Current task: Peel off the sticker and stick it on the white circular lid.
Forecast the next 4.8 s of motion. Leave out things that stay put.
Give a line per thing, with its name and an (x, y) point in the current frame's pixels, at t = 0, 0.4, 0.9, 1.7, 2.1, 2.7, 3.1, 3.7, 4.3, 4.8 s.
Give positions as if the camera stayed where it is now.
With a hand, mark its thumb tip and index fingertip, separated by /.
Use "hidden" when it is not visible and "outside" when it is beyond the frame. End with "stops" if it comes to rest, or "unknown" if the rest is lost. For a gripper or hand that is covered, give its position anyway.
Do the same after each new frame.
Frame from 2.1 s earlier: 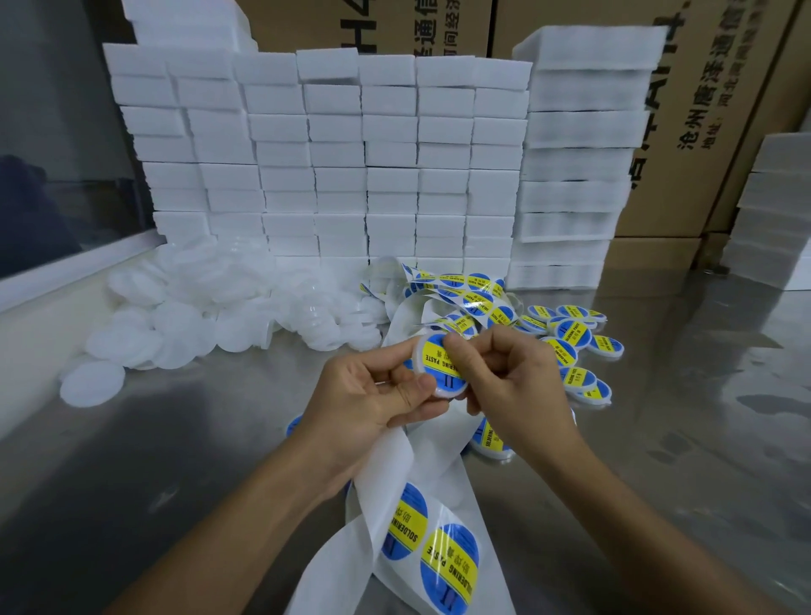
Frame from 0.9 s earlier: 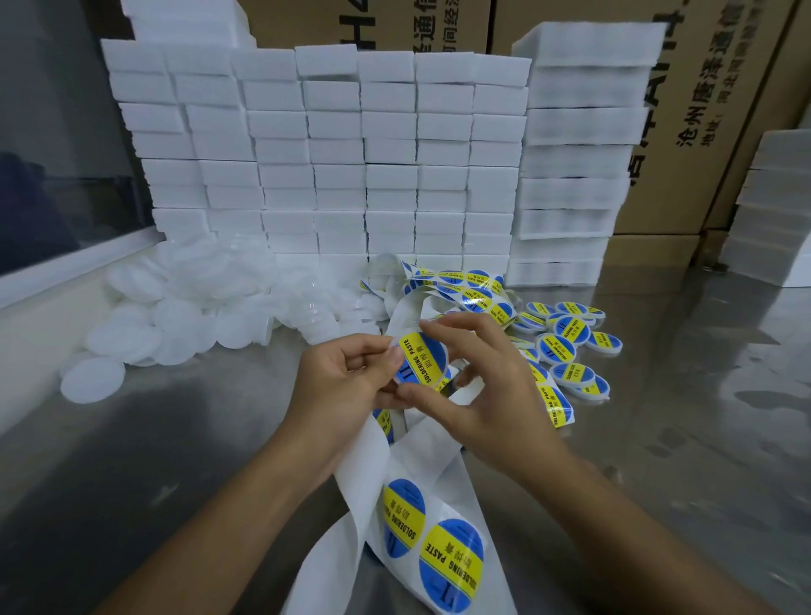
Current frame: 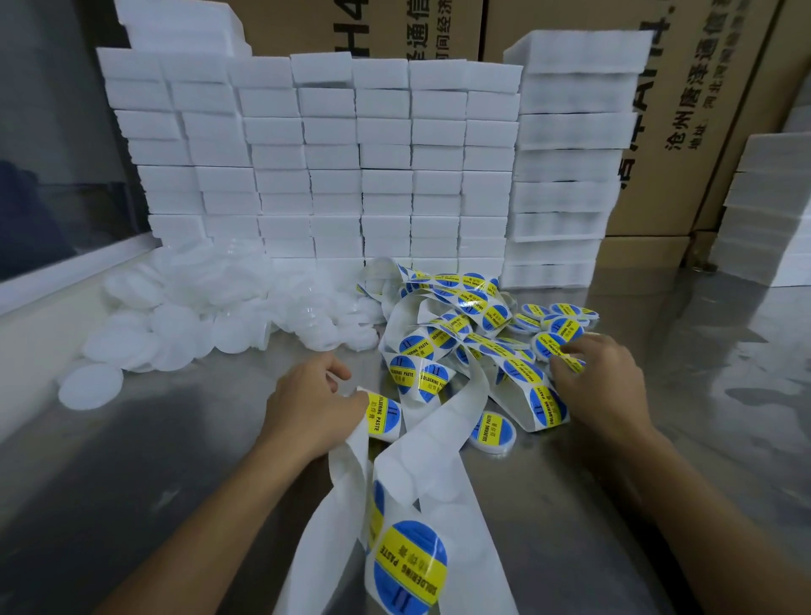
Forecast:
long white backing strip of stickers: (351, 444) (352, 446) (350, 458) (355, 403) (361, 381) (391, 367) (404, 427) (395, 396) (401, 386) (369, 386)
round blue-yellow sticker: hidden hidden hidden hidden (419, 380) (456, 373) (461, 400) (427, 376) (435, 364) (461, 331)
left hand: (365, 391)/(351, 376) (366, 391)/(362, 391) (363, 392)/(341, 373) (367, 365)/(364, 345) (351, 351)/(356, 349) (374, 369)/(407, 352) (432, 404)/(438, 405) (409, 373)/(415, 372) (396, 383)/(409, 376) (349, 395)/(344, 407)
right hand: (554, 359)/(559, 356) (442, 390)/(460, 343) (440, 408)/(443, 400) (454, 337)/(444, 345) (449, 341)/(435, 348) (475, 361)/(457, 358) (487, 376)/(462, 378) (421, 374)/(420, 376) (450, 366)/(445, 374) (481, 345)/(474, 352)

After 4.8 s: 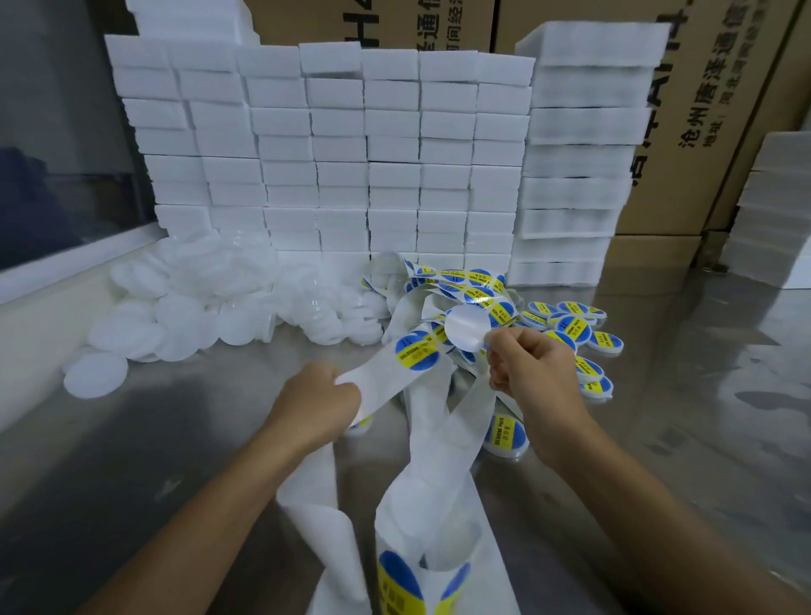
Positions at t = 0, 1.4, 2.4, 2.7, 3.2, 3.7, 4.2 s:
long white backing strip of stickers: (374, 380) (425, 469) stops
round blue-yellow sticker: (468, 327) (453, 324) (447, 295) (454, 296) (430, 332) (415, 345) (420, 349)
white round plastic lid: hidden (200, 374) (410, 350) (421, 345) (405, 346) (412, 346) (417, 351)
left hand: (353, 389)/(348, 401) (195, 379)/(190, 368) (423, 368)/(400, 336) (398, 355)/(391, 330) (387, 358)/(377, 342) (391, 361)/(381, 347) (407, 367)/(392, 345)
right hand: (488, 342)/(481, 348) (468, 331)/(480, 307) (427, 358)/(459, 310) (437, 352)/(466, 311) (448, 339)/(444, 344) (439, 350)/(431, 342) (440, 349)/(441, 348)

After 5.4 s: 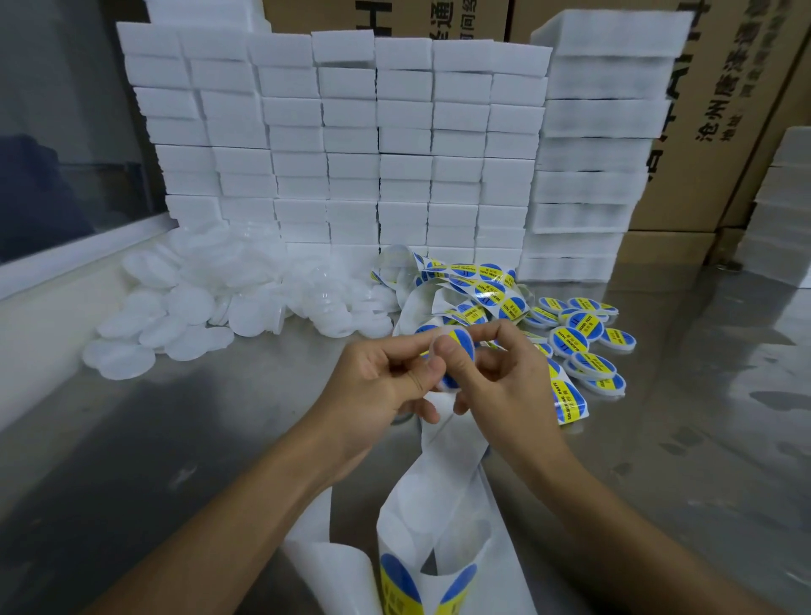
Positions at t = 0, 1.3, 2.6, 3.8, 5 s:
long white backing strip of stickers: (441, 467) (441, 467) (383, 389) (401, 373) (385, 400)
round blue-yellow sticker: (454, 353) (438, 352) (578, 347) hidden hidden
white round plastic lid: (450, 356) (437, 354) (578, 349) hidden hidden
round blue-yellow sticker: hidden hidden (422, 356) (456, 340) (462, 315)
left hand: (443, 363)/(459, 335) (420, 334)/(422, 346) (390, 362)/(402, 364) (397, 361)/(400, 340) (277, 360)/(235, 330)
right hand: (444, 341)/(460, 349) (422, 374)/(438, 337) (549, 331)/(547, 327) (477, 340)/(474, 347) (480, 328)/(476, 326)

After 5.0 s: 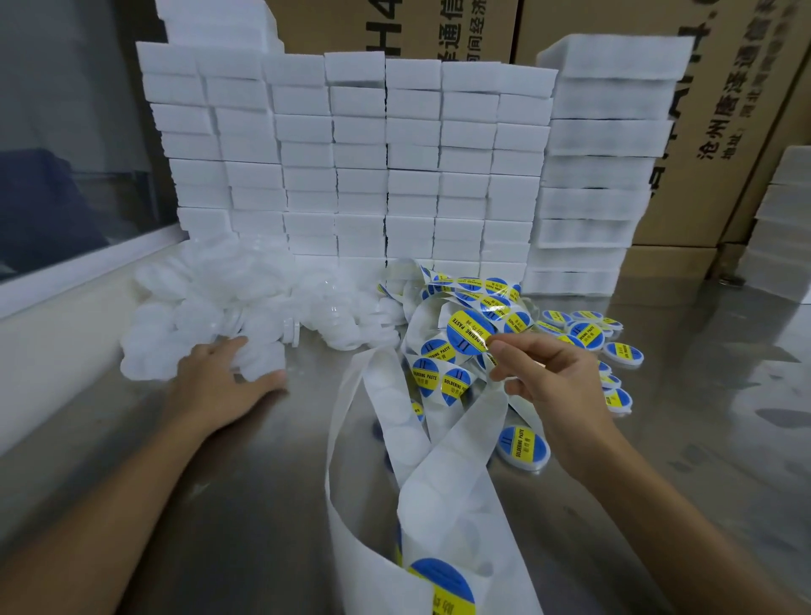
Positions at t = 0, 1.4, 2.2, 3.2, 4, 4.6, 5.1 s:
round blue-yellow sticker: (471, 332) (471, 345) (490, 308) (449, 349) (443, 354) (455, 358) (463, 358)
white round plastic lid: hidden (309, 392) (399, 327) (434, 355) (441, 357) (452, 359) (460, 359)
left hand: (287, 373)/(245, 342) (326, 396)/(323, 393) (379, 324)/(380, 333) (415, 366)/(411, 354) (425, 370)/(413, 358) (442, 379)/(435, 365) (459, 392)/(462, 348)
right hand: (490, 345)/(486, 343) (491, 348)/(485, 356) (481, 346)/(500, 319) (466, 354)/(465, 353) (464, 360)/(464, 355) (464, 356)/(471, 349) (452, 358)/(458, 351)

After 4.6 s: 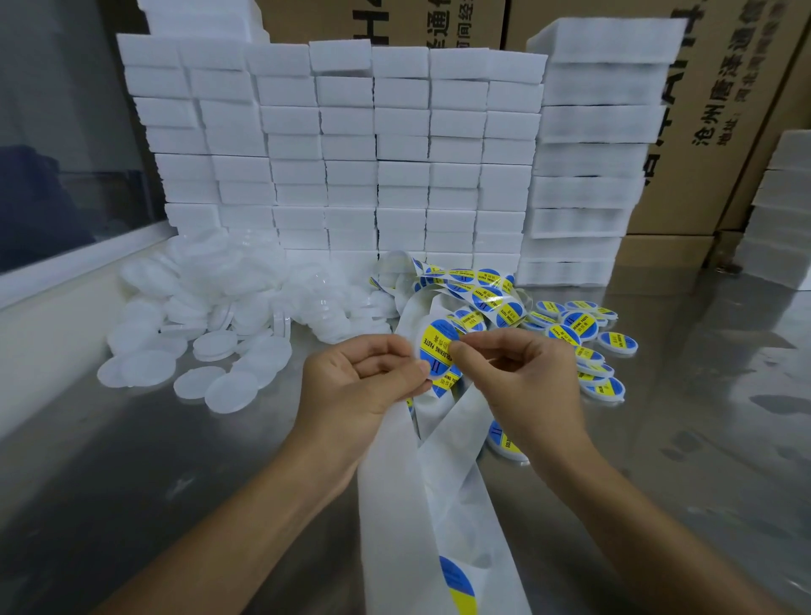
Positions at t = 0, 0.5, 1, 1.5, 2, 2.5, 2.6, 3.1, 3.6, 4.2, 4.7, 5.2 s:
long white backing strip of stickers: (390, 463) (390, 463) (390, 463) (390, 463) (390, 463) (390, 463) (390, 463) (358, 427) (329, 454) (436, 417) (433, 400) (429, 404)
round blue-yellow sticker: (440, 347) (447, 347) (444, 348) (447, 370) (448, 384) (433, 373) (438, 368) (591, 355) hidden hidden hidden hidden
white round plastic lid: (437, 349) (444, 348) (441, 349) (444, 372) (448, 385) (430, 374) (437, 369) (591, 358) hidden hidden hidden hidden
left hand: (427, 369)/(419, 354) (442, 382)/(446, 337) (439, 377)/(443, 330) (426, 375)/(446, 347) (426, 361)/(440, 368) (428, 370)/(422, 359) (426, 361)/(421, 358) (351, 373)/(313, 333) (341, 362)/(347, 367) (430, 376)/(416, 356) (422, 392)/(428, 376) (413, 385)/(413, 397)
right hand: (450, 345)/(457, 338) (435, 347)/(443, 340) (432, 362)/(435, 335) (457, 336)/(472, 369) (451, 341)/(456, 368) (409, 407)/(423, 340) (419, 393)/(430, 346) (572, 352)/(580, 352) (558, 329)/(552, 325) (447, 353)/(448, 345) (430, 390)/(428, 325) (439, 377)/(432, 370)

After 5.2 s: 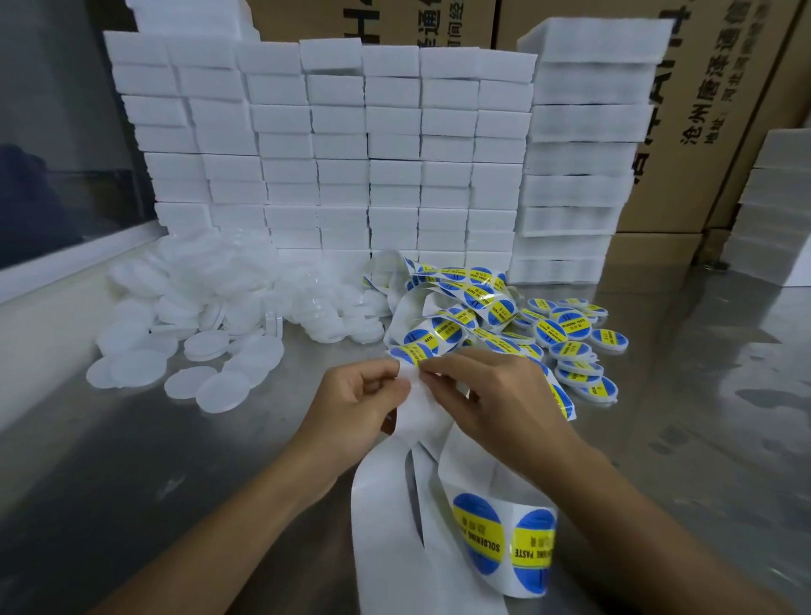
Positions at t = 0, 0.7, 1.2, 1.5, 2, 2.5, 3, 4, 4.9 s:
long white backing strip of stickers: (416, 399) (397, 386) (376, 458) stops
round blue-yellow sticker: (412, 355) (437, 352) (471, 323) (474, 314) (446, 307) (437, 318) (471, 320) (417, 355) (424, 360)
white round plastic lid: (223, 392) (223, 392) (282, 376) (319, 366) (386, 348) (414, 345) (384, 340) (410, 355) (418, 359)
left hand: (404, 383)/(404, 395) (373, 392)/(393, 374) (267, 387)/(236, 360) (246, 388)/(223, 362) (399, 365)/(385, 360) (382, 361)/(398, 356) (366, 351)/(360, 338) (392, 365)/(384, 349) (409, 370)/(397, 352)
right hand: (429, 374)/(422, 367) (453, 361)/(451, 374) (488, 327)/(480, 327) (485, 334)/(490, 318) (431, 353)/(430, 323) (445, 337)/(435, 350) (487, 325)/(492, 319) (437, 355)/(438, 347) (437, 358)/(440, 352)

